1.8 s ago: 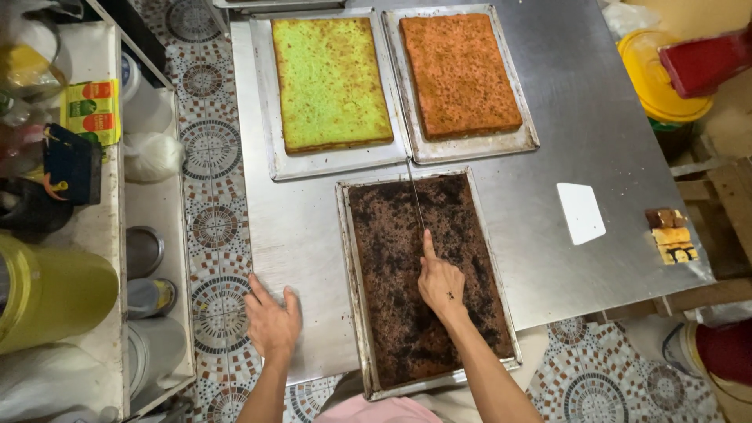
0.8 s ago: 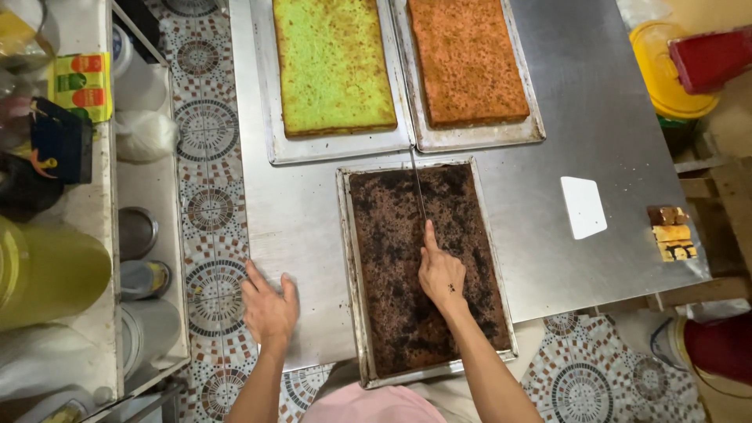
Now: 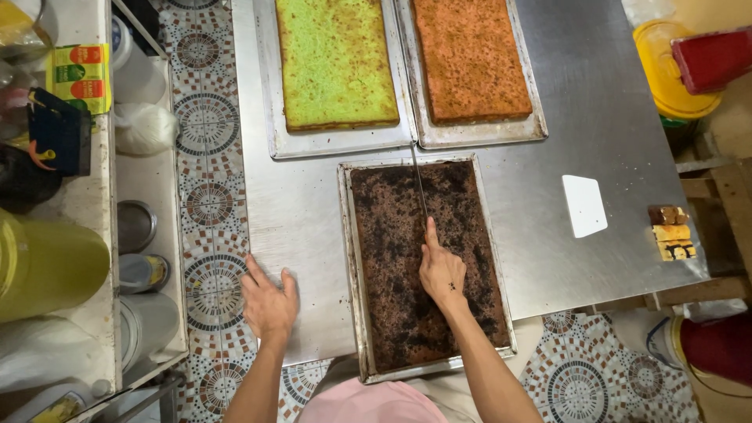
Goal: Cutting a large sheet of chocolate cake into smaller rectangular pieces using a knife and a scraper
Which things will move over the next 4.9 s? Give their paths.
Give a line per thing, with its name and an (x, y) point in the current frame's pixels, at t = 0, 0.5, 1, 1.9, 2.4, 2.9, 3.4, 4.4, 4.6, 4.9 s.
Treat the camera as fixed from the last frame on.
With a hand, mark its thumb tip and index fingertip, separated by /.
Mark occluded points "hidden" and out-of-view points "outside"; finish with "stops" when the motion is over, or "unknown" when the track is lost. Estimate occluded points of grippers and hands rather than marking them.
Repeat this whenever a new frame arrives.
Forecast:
long knife with orange handle: (422, 199) (423, 199) (423, 199) (423, 199) (423, 199) (421, 200) (422, 201) (401, 113) (368, 130) (405, 60)
right hand: (428, 248)/(432, 220) (428, 247)/(433, 219) (427, 247)/(432, 219) (426, 247)/(431, 220) (427, 247)/(432, 218) (425, 248)/(430, 220) (425, 248)/(431, 219) (404, 153)/(410, 130) (379, 166)/(379, 139) (401, 104)/(424, 64)

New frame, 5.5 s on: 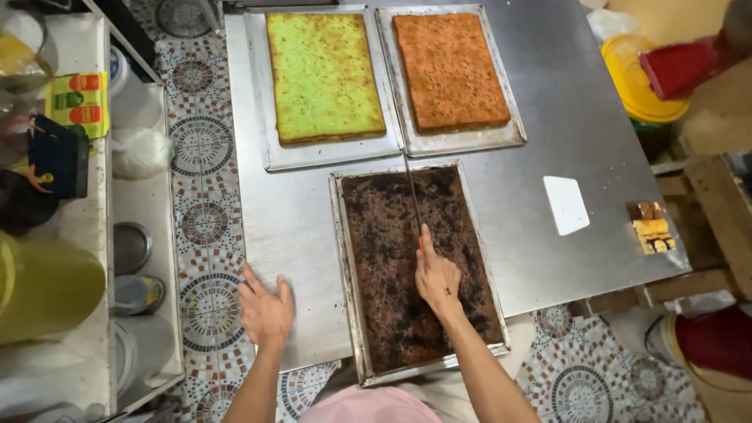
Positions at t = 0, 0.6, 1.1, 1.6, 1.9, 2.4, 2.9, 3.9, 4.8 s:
long knife with orange handle: (416, 209) (414, 208) (414, 210) (413, 210) (413, 209) (412, 210) (412, 209) (416, 212) (441, 216)

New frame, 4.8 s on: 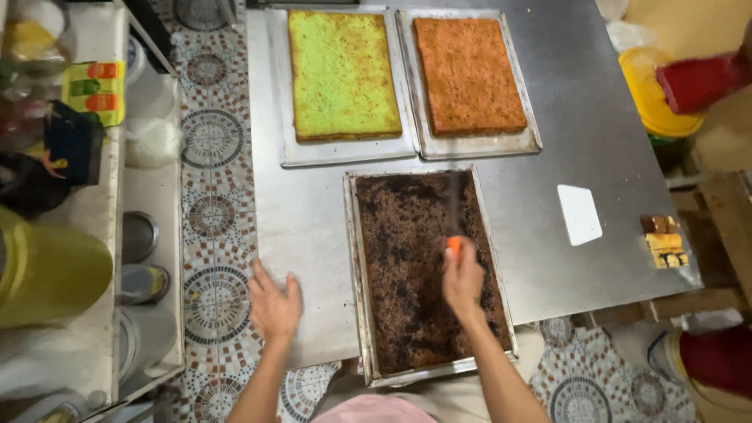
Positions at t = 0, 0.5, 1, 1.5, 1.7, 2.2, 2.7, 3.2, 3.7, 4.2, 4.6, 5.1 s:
long knife with orange handle: (455, 220) (434, 209) (479, 306) (454, 270) (434, 215) (425, 199) (425, 199) (425, 201) (425, 202) (432, 227) (438, 247) (442, 257)
left hand: (291, 276)/(257, 260) (438, 366)/(428, 309) (441, 378)/(435, 321) (442, 381)/(434, 322) (440, 374)/(437, 313) (439, 368)/(433, 313) stops
right hand: (442, 249)/(451, 237) (434, 253)/(443, 227) (478, 357)/(487, 324) (453, 319)/(456, 285) (433, 255)/(442, 227) (427, 239)/(432, 211) (425, 241)/(431, 213) (425, 242)/(430, 213) (426, 245)/(431, 215) (435, 266)/(436, 237) (442, 288)/(443, 256) (441, 301)/(443, 266)

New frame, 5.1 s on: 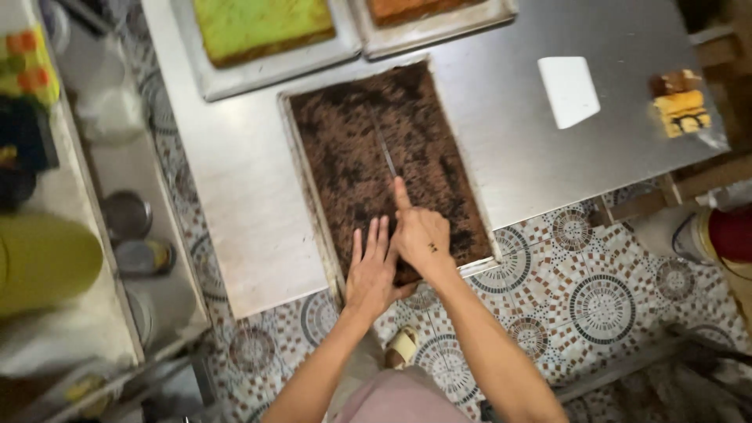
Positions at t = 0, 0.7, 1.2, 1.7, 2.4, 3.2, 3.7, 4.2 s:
long knife with orange handle: (392, 168) (393, 173) (399, 186) (398, 193) (408, 219) (428, 279) (430, 290) (414, 257)
right hand: (398, 216)/(397, 178) (400, 221)/(399, 184) (407, 234)/(405, 199) (405, 239)/(403, 205) (415, 269)/(413, 235) (446, 335)/(442, 298) (446, 339)/(443, 308) (418, 306)/(420, 278)

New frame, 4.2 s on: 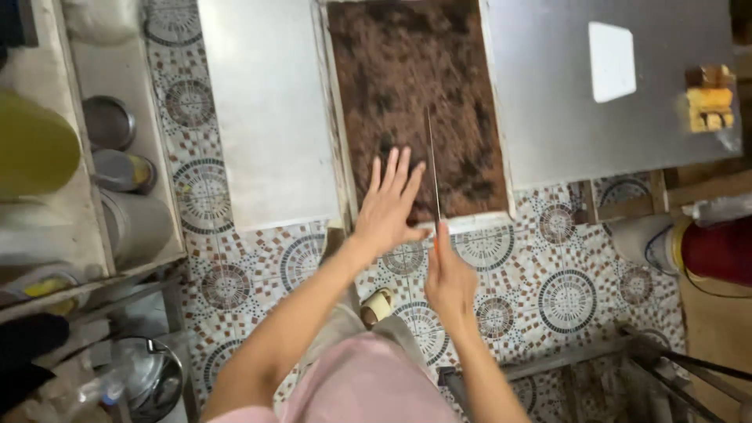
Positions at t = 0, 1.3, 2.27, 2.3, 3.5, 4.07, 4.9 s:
long knife with orange handle: (436, 197) (378, 37) (387, 91) (388, 94) (401, 185) (408, 221) (453, 241)
left hand: (433, 237)/(422, 161) (399, 232)/(387, 171) (396, 235)/(389, 173) (396, 235)/(389, 173) (395, 237)/(389, 173) (395, 234)/(390, 172) (407, 241)/(398, 164)
right hand: (432, 247)/(438, 220) (379, 91)/(387, 53) (390, 141)/(394, 107) (390, 145)/(393, 110) (402, 236)/(407, 199) (412, 273)/(413, 236) (451, 301)/(462, 268)

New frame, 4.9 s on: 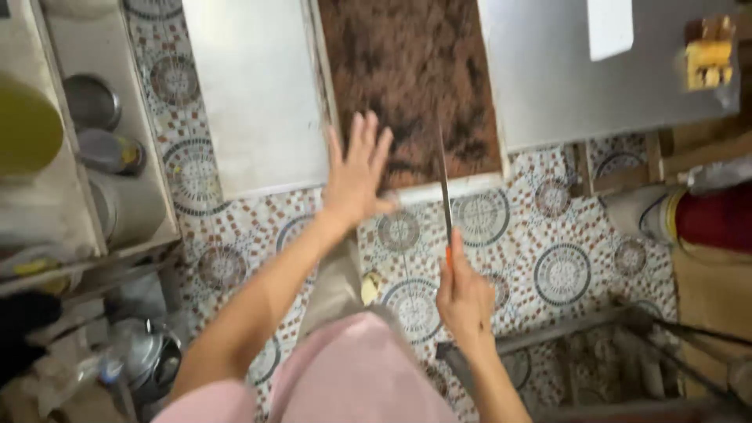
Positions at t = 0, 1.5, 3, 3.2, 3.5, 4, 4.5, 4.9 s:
long knife with orange handle: (447, 206) (448, 47) (473, 135) (468, 129) (468, 141) (471, 198) (525, 144) (553, 60)
left hand: (400, 208)/(389, 129) (443, 191)/(438, 126) (445, 187)/(440, 121) (446, 186)/(440, 122) (446, 188)/(440, 121) (450, 191)/(439, 120) (445, 191)/(438, 115) (441, 169)/(414, 89)
right hand: (445, 265)/(457, 233) (453, 84)/(457, 44) (480, 184)/(479, 147) (478, 182)/(479, 145) (476, 189)/(478, 151) (481, 247)/(488, 212) (526, 191)/(539, 162) (593, 36)/(646, 17)

